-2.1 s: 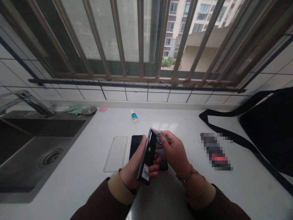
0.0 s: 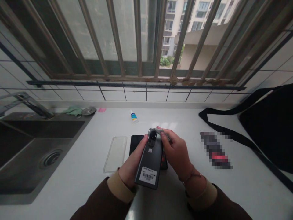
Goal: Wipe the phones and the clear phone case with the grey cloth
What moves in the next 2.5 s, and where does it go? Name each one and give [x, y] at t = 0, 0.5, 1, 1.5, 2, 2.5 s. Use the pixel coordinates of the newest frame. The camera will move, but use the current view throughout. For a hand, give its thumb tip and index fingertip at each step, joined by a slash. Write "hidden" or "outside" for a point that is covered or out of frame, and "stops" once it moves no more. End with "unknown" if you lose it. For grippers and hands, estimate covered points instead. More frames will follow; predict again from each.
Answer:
grey phone with barcode sticker: [150, 159] [146, 149] [137, 144] [125, 138] [141, 151] [148, 164]
grey cloth: [161, 132] [154, 137] [149, 143] [143, 154] [146, 139] [154, 136]
left hand: [148, 135]/[162, 146] [137, 132]/[153, 135] unknown
right hand: [161, 133]/[157, 129] [155, 137]/[150, 137] [148, 143]/[143, 145] [144, 148]/[142, 154] [153, 146]/[146, 139] [158, 138]/[151, 133]

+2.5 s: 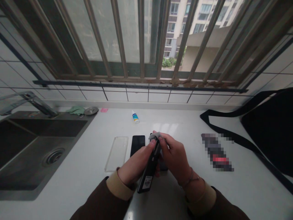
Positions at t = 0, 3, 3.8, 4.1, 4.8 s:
grey phone with barcode sticker: [150, 164] [179, 153] stops
grey cloth: [155, 137] [170, 121] [154, 126] stops
left hand: [155, 139]/[161, 159] [143, 114]/[136, 116] [137, 122]/[133, 119] [137, 123]/[132, 119] [126, 143]/[116, 139]
right hand: [160, 139]/[153, 134] [169, 117]/[166, 120] [168, 125]/[167, 128] [170, 135]/[171, 139] unknown

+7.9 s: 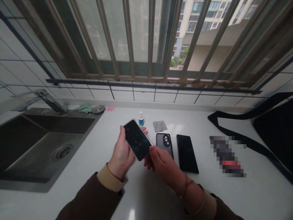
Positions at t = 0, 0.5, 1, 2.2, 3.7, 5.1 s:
grey phone with barcode sticker: [187, 153] [187, 153] [187, 153] [187, 153] [187, 153] [162, 155]
clear phone case: [138, 140] [141, 140] [141, 142] [136, 148] [131, 152] [131, 152]
black phone with light edges: [138, 140] [141, 140] [141, 142] [136, 148] [131, 150] [131, 150]
black phone case: [164, 147] [164, 147] [164, 147] [163, 151] [148, 143] [149, 153]
left hand: [123, 126]/[136, 123] [123, 125]/[136, 119] [121, 126]/[134, 119] [145, 142]/[133, 128] unknown
right hand: [149, 147]/[145, 160] [156, 143]/[151, 163] [137, 165]/[139, 178] [155, 145]/[161, 142] [145, 156]/[144, 148] [155, 148]/[156, 138]

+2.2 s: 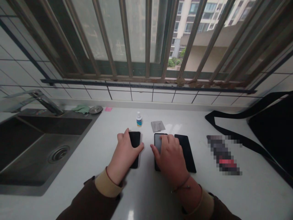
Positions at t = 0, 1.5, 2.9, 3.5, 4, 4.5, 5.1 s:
grey phone with barcode sticker: [186, 152] [186, 152] [159, 155] [151, 158] [130, 146] [133, 147] [134, 148]
clear phone case: [134, 149] [129, 153] stops
black phone with light edges: [134, 149] [128, 151] stops
black phone case: [160, 151] [144, 143] [146, 153] [148, 158] [130, 146] [133, 147] [134, 148]
right hand: [153, 145]/[158, 142] [142, 157]/[141, 148] [153, 148]/[153, 138] [146, 152]/[145, 140] [148, 145]/[144, 165] [145, 150]/[146, 170] [145, 152]/[151, 166]

